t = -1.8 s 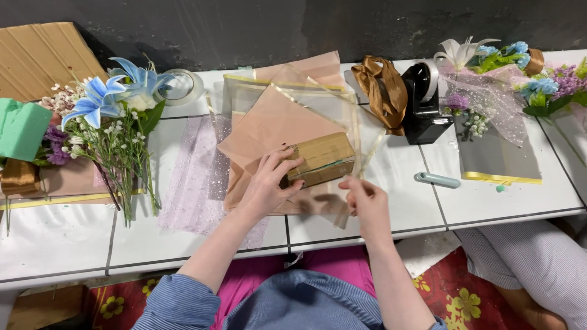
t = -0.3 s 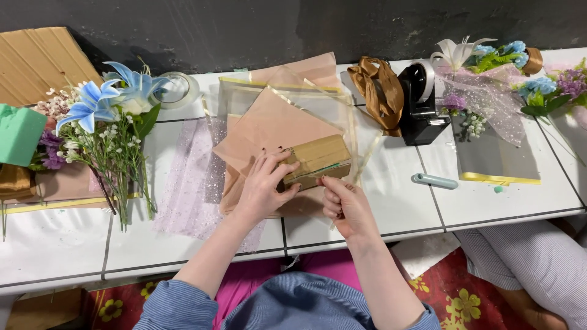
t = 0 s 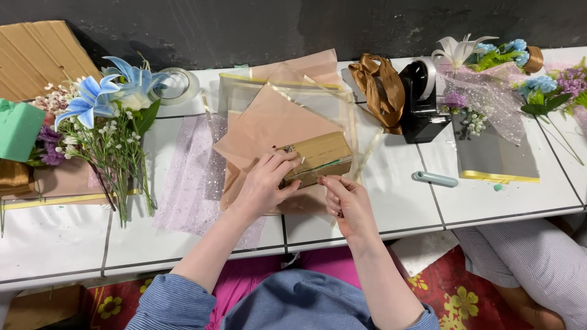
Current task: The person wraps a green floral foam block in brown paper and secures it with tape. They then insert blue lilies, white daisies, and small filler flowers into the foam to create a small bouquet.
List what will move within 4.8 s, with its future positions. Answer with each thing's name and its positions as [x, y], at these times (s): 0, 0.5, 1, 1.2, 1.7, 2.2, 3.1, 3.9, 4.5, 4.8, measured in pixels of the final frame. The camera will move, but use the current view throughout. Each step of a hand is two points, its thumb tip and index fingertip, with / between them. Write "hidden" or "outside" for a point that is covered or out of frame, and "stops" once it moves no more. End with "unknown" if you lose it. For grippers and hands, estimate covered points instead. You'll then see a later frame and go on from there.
left hand: [297, 181]/[300, 163] [298, 182]/[303, 157] [299, 182]/[308, 161] [298, 183]/[307, 161] [304, 185]/[307, 163] [310, 181]/[309, 162] [308, 181]/[308, 161] [307, 181]/[307, 162] [312, 182]/[311, 163] [313, 182]/[333, 153]
right hand: [322, 180]/[320, 182] [321, 179]/[317, 179] [320, 186]/[318, 189] [320, 187]/[319, 189] [323, 182]/[322, 191] [450, 116]/[453, 114] [445, 140]/[446, 141] [363, 158]/[363, 159] [342, 159]/[344, 163] [339, 159]/[345, 163]

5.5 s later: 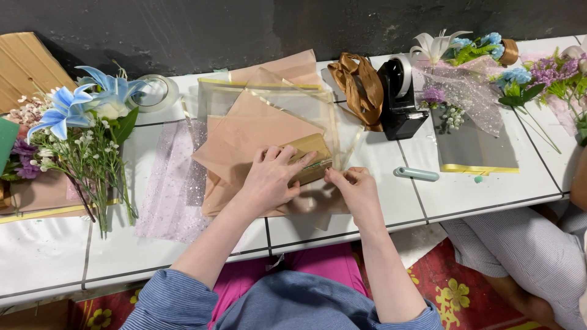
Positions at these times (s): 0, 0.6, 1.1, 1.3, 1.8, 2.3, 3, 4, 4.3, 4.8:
cardboard-wrapped floral foam block: [297, 161] [297, 161] [299, 162] [298, 159] [306, 163] [313, 154] [301, 154] [290, 136] [294, 141] [294, 134]
left hand: [295, 186]/[311, 156] [294, 186]/[311, 156] [293, 188]/[310, 151] [294, 189]/[294, 132] [290, 190]/[297, 140] [316, 184]/[288, 126] [296, 174]/[276, 135] [265, 188]/[248, 143] [262, 181]/[258, 157] [154, 186]/[151, 184]
right hand: [327, 172]/[329, 178] [322, 175]/[329, 178] [329, 179]/[326, 127] [323, 179]/[318, 131] [311, 201]/[340, 116] [313, 193]/[336, 138] [303, 178]/[312, 140] [293, 151]/[302, 130] [294, 159]/[304, 135] [285, 161]/[312, 129]

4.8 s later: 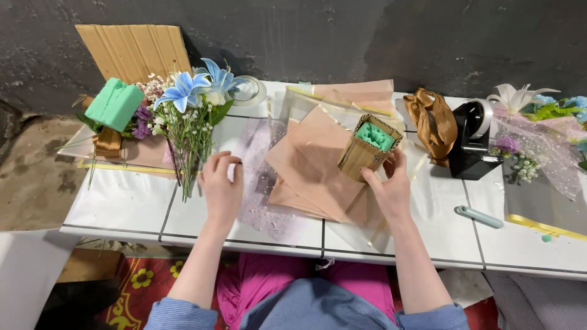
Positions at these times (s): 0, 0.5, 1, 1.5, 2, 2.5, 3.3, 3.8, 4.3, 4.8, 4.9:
cardboard-wrapped floral foam block: [369, 149] [370, 150] [370, 150] [370, 150] [370, 150] [370, 150] [370, 150] [370, 150] [360, 162] [311, 176] [309, 177]
blue lily stem: [201, 87] [201, 87] [198, 88] [197, 93] [204, 90] [184, 65] [296, 73] outside outside [469, 141] [455, 139]
white and pale blue rose: [216, 96] [216, 96] [211, 89] [207, 71] [274, 122] stops
left hand: [239, 166]/[239, 164] [186, 164]/[167, 167] [184, 167]/[179, 164] [180, 157]/[179, 161] [212, 120]/[213, 123] [199, 87]/[198, 90] [307, 81]/[291, 77] [356, 158]/[336, 125] [349, 182]/[358, 127] [297, 199]/[312, 149] [298, 199]/[316, 150]
right hand: [360, 170]/[390, 147] [413, 177]/[430, 170] [412, 178]/[417, 171] [414, 179]/[416, 173] [411, 179]/[409, 174] [414, 175]/[412, 170] [288, 141]/[294, 111] [499, 63]/[498, 61] [500, 125]/[501, 123] [388, 150]/[388, 155] [379, 152]/[379, 157]

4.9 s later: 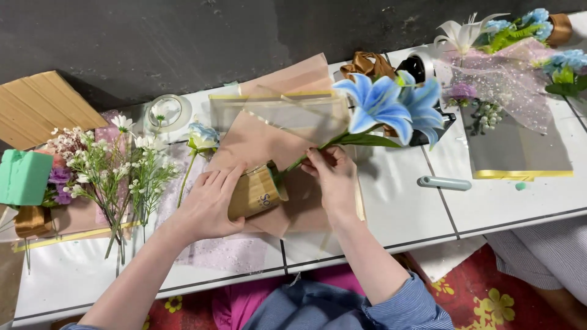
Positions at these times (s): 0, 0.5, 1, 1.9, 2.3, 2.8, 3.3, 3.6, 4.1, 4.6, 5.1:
blue lily stem: [390, 112] [368, 131] [375, 136] [356, 151] [356, 151] [335, 153] [331, 159] [323, 164] [323, 161] [320, 160] [315, 165]
white and pale blue rose: [203, 138] [203, 138] [203, 138] [203, 138] [203, 138] [203, 138] [203, 138] [203, 138] [203, 138] [203, 138] [163, 94]
brown satin ribbon: [368, 68] [368, 68] [368, 68] [378, 108] stops
left hand: [241, 223]/[244, 165] [253, 222]/[250, 167] [253, 226]/[238, 170] [253, 225]/[242, 170] [252, 225]/[243, 172] [253, 223]/[242, 171] [253, 222]/[241, 171] [253, 224]/[239, 171] [261, 220]/[240, 171] [197, 182]/[198, 167] [145, 169]/[145, 169]
right hand: [309, 150]/[312, 155] [297, 164]/[301, 170] [306, 166]/[309, 163] [292, 177]/[299, 183] [302, 175]/[307, 176] [291, 175]/[285, 179] [288, 171]/[297, 186] [280, 175]/[292, 189] [281, 177]/[289, 184] [293, 185]/[277, 177] [279, 176]/[266, 174]

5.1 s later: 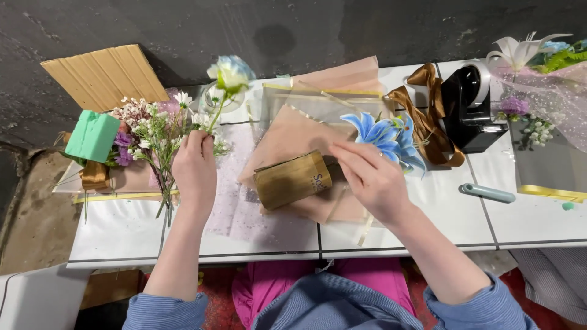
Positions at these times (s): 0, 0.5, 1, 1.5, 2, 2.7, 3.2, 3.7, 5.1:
blue lily stem: [383, 140] [383, 140] [368, 152] [381, 150] [386, 150] [377, 151] stops
white and pale blue rose: [231, 75] [407, 83] [450, 72] [427, 83] [412, 87] [390, 102] [380, 105] [366, 114] [357, 118]
left hand: [207, 140]/[207, 140] [315, 151]/[296, 114] [279, 211]/[267, 163] [287, 207]/[273, 163] [290, 208]/[275, 164] [298, 203]/[281, 164] [296, 203]/[279, 165] [296, 204]/[279, 164] [229, 168]/[233, 158]
right hand: [341, 156]/[330, 152] [340, 101]/[340, 105] [392, 95]/[383, 109] [380, 111]/[370, 122] [372, 112]/[364, 124] [343, 142]/[347, 145] [346, 147]/[348, 147] [327, 155]/[336, 152] [362, 87]/[352, 78]

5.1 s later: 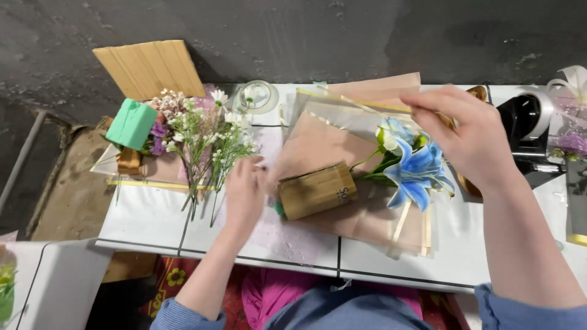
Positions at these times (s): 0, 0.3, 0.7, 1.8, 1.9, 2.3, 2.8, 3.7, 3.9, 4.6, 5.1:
cardboard-wrapped floral foam block: [316, 191] [316, 191] [316, 191] [316, 191] [316, 191] [327, 192] [322, 196] [326, 194] [323, 194] [337, 192] [329, 197]
blue lily stem: [415, 174] [415, 174] [415, 174] [415, 174] [415, 174] [415, 174] [413, 183] [408, 173] [401, 173] [415, 168] [415, 168]
white and pale blue rose: [396, 136] [396, 136] [396, 136] [396, 136] [396, 136] [396, 136] [391, 124] [387, 123] [384, 121] [399, 135] [399, 135]
white daisy stem: [216, 126] [216, 126] [205, 106] [295, 90] [348, 117] [578, 235] [515, 235] [497, 205] [499, 208] [474, 195] [464, 193]
small white filler flower sprig: [231, 149] [231, 149] [218, 144] [261, 148] stops
left hand: [259, 173]/[264, 164] [201, 184]/[191, 185] [180, 185]/[182, 183] [275, 204]/[276, 200] [295, 216]/[296, 211] [326, 231]/[314, 166] [320, 220]/[308, 172] [321, 221]/[309, 173] [321, 220]/[308, 174] [335, 203]/[326, 168] [298, 183]/[307, 184]
right hand: [413, 113]/[403, 102] [399, 212]/[387, 205] [383, 234]/[370, 225] [272, 215]/[272, 194] [291, 224]/[298, 204] [464, 235]/[471, 231] [418, 213]/[422, 210] [381, 214]/[389, 209] [374, 210]/[382, 202] [386, 196]/[388, 192] [374, 193]/[374, 195]

